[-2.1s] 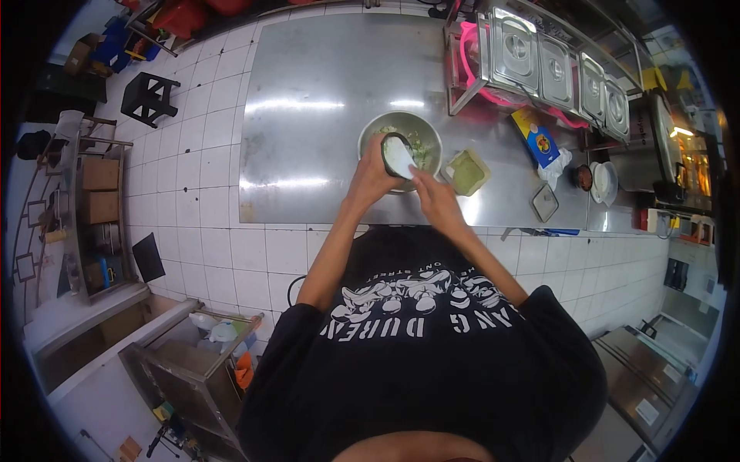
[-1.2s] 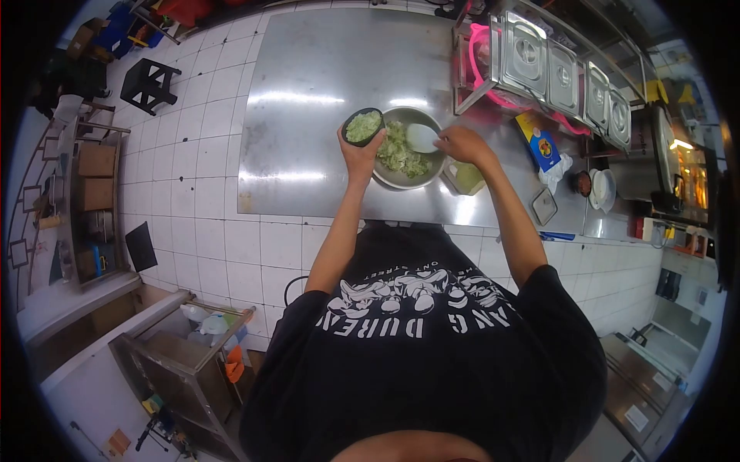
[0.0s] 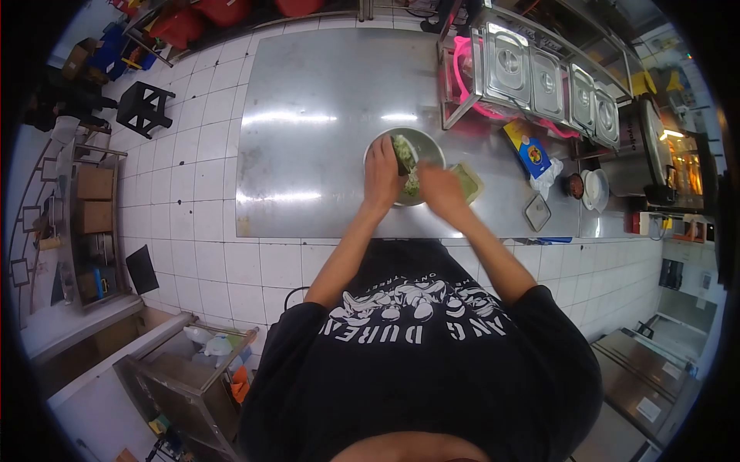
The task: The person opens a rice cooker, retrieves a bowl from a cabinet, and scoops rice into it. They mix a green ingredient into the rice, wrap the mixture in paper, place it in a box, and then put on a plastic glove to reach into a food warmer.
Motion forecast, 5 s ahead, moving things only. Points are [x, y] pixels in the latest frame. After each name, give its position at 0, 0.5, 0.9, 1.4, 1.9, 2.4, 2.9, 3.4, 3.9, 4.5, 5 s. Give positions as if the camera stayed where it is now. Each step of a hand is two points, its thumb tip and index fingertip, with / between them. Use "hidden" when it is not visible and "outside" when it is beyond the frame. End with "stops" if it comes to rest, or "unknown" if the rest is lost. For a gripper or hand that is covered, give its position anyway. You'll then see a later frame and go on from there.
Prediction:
small black bowl: [401, 155] [384, 161] [386, 167] [379, 169] [360, 158] [361, 154] [360, 149] [385, 149] [376, 153] [393, 163] [394, 163]
white rice paddle: [420, 165] [435, 159] [399, 171] [406, 162] [423, 151] [412, 165] [406, 177] [419, 147] [423, 149] [419, 146] [408, 165]
round portion of green rice: hidden hidden hidden hidden hidden hidden hidden hidden [376, 151] [395, 162] [395, 162]
left hand: [405, 171]/[389, 137] [395, 181]/[373, 143] [398, 188]/[381, 147] [390, 188]/[372, 151] [378, 166]/[357, 150] [372, 154]/[360, 147] [368, 149]/[359, 144] [397, 161]/[368, 133] [392, 170]/[364, 137] [401, 183]/[389, 139] [411, 183]/[385, 144]
right hand: [421, 177]/[424, 172] [449, 175]/[447, 157] [416, 182]/[411, 172] [424, 170]/[418, 164] [426, 159]/[432, 155] [415, 170]/[417, 172] [412, 177]/[413, 186] [431, 163]/[430, 150] [436, 162]/[434, 142] [434, 158]/[427, 153] [424, 170]/[420, 166]

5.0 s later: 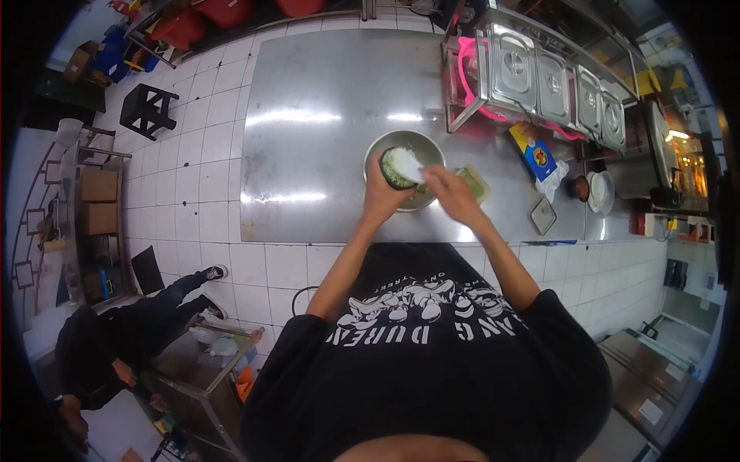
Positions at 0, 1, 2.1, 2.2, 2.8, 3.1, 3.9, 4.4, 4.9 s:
small black bowl: [399, 169] [390, 168] [388, 165] [395, 168] [387, 178] [382, 178] [374, 181] [380, 172] [393, 176]
white rice paddle: [413, 170] [415, 173] [432, 165] [416, 177] [433, 182] stops
round portion of green rice: [399, 167] [390, 166] [387, 163] [395, 165] [386, 176] [381, 176] [373, 179] [380, 170] [393, 174]
left hand: [416, 188]/[390, 149] [407, 187]/[377, 152] [405, 186]/[377, 151] [407, 185]/[379, 148] [399, 195]/[371, 160] [396, 193]/[365, 159] [391, 195]/[358, 162] [399, 185]/[358, 157] [410, 190]/[373, 158]
right hand: [428, 177]/[425, 172] [432, 176]/[428, 171] [430, 182]/[426, 174] [424, 185]/[422, 177] [406, 112]/[403, 107] [384, 117]/[385, 111] [409, 142]/[405, 137] [413, 184]/[408, 177] [421, 183]/[418, 173]

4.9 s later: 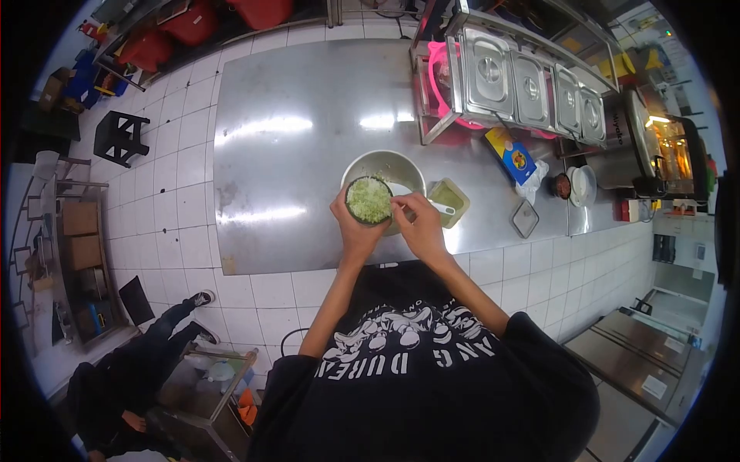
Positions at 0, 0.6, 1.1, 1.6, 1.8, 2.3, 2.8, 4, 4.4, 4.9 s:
small black bowl: [369, 201] [340, 205] [306, 225] [307, 234] [307, 236] [307, 233] stops
steel mixing bowl: [384, 191] [384, 191] [384, 191] [384, 191] [384, 191] [384, 191] [384, 191] [384, 191] [384, 191] [369, 170]
square container of green sauce: [447, 202] [447, 202] [449, 201] [468, 156] stops
clear square container lid: [525, 218] [525, 218] [525, 218] [525, 218] [520, 217] [522, 215] [510, 227] [463, 148] stops
round portion of green rice: [369, 200] [340, 204] [306, 223] [308, 233] [306, 234] [305, 232] stops
left hand: [388, 215]/[347, 186] [363, 213]/[322, 192] [325, 231]/[288, 218] [328, 239]/[277, 235] [330, 240]/[276, 242] [445, 223]/[425, 213] [506, 206]/[487, 200] [458, 163]/[454, 160] [435, 233]/[417, 225] [323, 236]/[282, 216]
right hand: [398, 209]/[394, 199] [462, 202]/[464, 185] [446, 226]/[465, 200] [476, 173]/[498, 165] [511, 215]/[527, 204] [527, 232]/[540, 214] [525, 224]/[530, 208] [474, 163]/[477, 142] [489, 179]/[488, 176] [395, 204]/[399, 194]

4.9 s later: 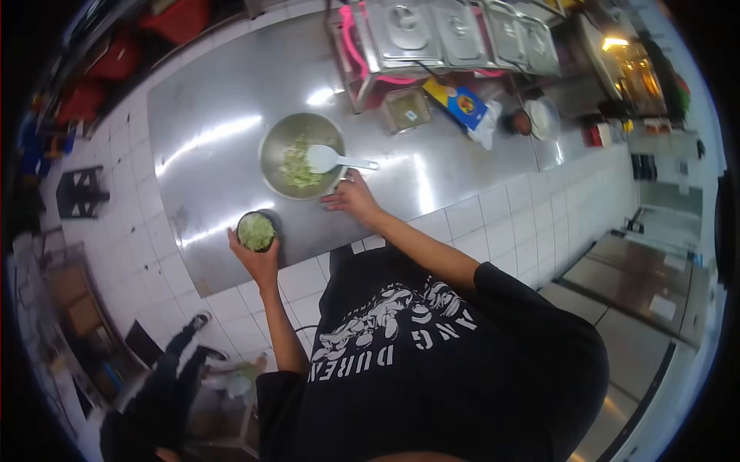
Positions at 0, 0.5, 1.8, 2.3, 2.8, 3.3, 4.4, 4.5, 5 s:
small black bowl: [257, 232] [254, 196] stops
steel mixing bowl: [303, 156] [297, 142] stops
green box lid with yellow handle: hidden hidden [257, 190] [255, 186] [241, 183] [253, 201] [254, 191] [253, 193] [246, 196]
round portion of green rice: [256, 231] [254, 195] stops
left hand: [274, 236]/[230, 228] [293, 217]/[255, 223] [263, 218]/[267, 200] [258, 219]/[265, 206] [238, 204]/[222, 207] [244, 218]/[226, 224] [245, 204]/[242, 204] [247, 209]/[238, 206] [246, 211]/[242, 209]
right hand: [336, 185]/[341, 172] [431, 236]/[435, 235] [319, 277]/[319, 279] [326, 273]/[324, 272] [315, 235]/[314, 233] [261, 223]/[257, 209] [269, 210]/[268, 200] stops

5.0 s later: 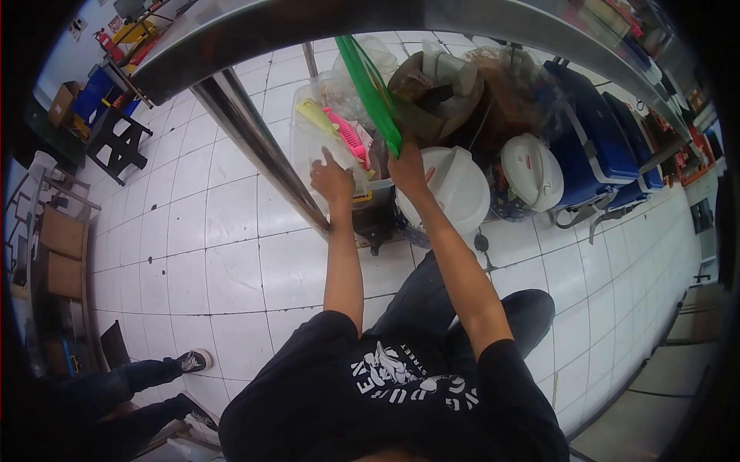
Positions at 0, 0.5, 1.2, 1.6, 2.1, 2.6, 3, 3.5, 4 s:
green box lid with yellow handle: [370, 95] [371, 95] [365, 93] [366, 93] [363, 94] [383, 101] [381, 98] [381, 88] [341, 138]
white wrapping paper: [314, 150] [350, 135] [327, 148] [329, 146] [329, 143] [358, 148] [357, 153] [375, 221] [341, 259]
left hand: [341, 165]/[333, 163] [350, 133]/[327, 120] [351, 173]/[357, 159] [364, 169]/[355, 161] [354, 165]/[349, 162] [354, 153]/[346, 152] [341, 155]/[330, 152] [350, 257]/[345, 247] [313, 271]/[313, 272]
right hand: [394, 145]/[398, 120] [395, 147]/[399, 120] [388, 145]/[396, 120] [389, 147]/[395, 120] [383, 146]/[389, 123] [383, 155]/[394, 125] [387, 151]/[400, 122] [398, 145]/[402, 123] [358, 202]/[337, 173]

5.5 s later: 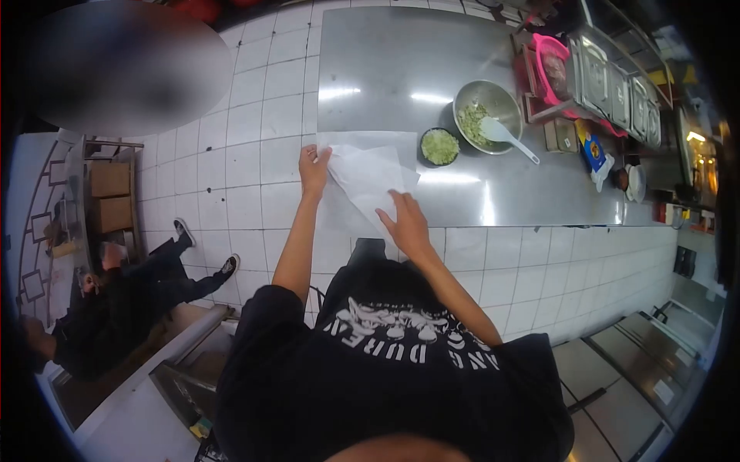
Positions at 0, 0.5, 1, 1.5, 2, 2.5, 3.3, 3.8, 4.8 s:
small black bowl: [439, 147] [439, 147] [439, 147] [439, 147] [443, 148] [432, 145] [399, 146] [459, 168] [459, 168]
white wrapping paper: [367, 182] [366, 155] [374, 147] [362, 168] [365, 154] [365, 154] [365, 154] [368, 153] [368, 140]
round portion of green rice: [439, 146] [439, 146] [439, 146] [439, 146] [442, 143] [428, 131] [352, 139] stops
left hand: [330, 149]/[319, 147] [334, 119]/[328, 123] [339, 122]/[326, 122] [356, 177]/[349, 150] [371, 185]/[368, 161] [352, 154]/[340, 135] [329, 157]/[315, 144] [322, 180]/[312, 176] [360, 168]/[361, 159]
right hand: [378, 217]/[386, 201] [396, 177]/[399, 172] [377, 188]/[373, 173] [430, 175]/[457, 159] [427, 159]/[458, 139] [447, 147]/[434, 130] [388, 163]/[397, 134] [377, 220]/[380, 192] [398, 129]/[401, 120]

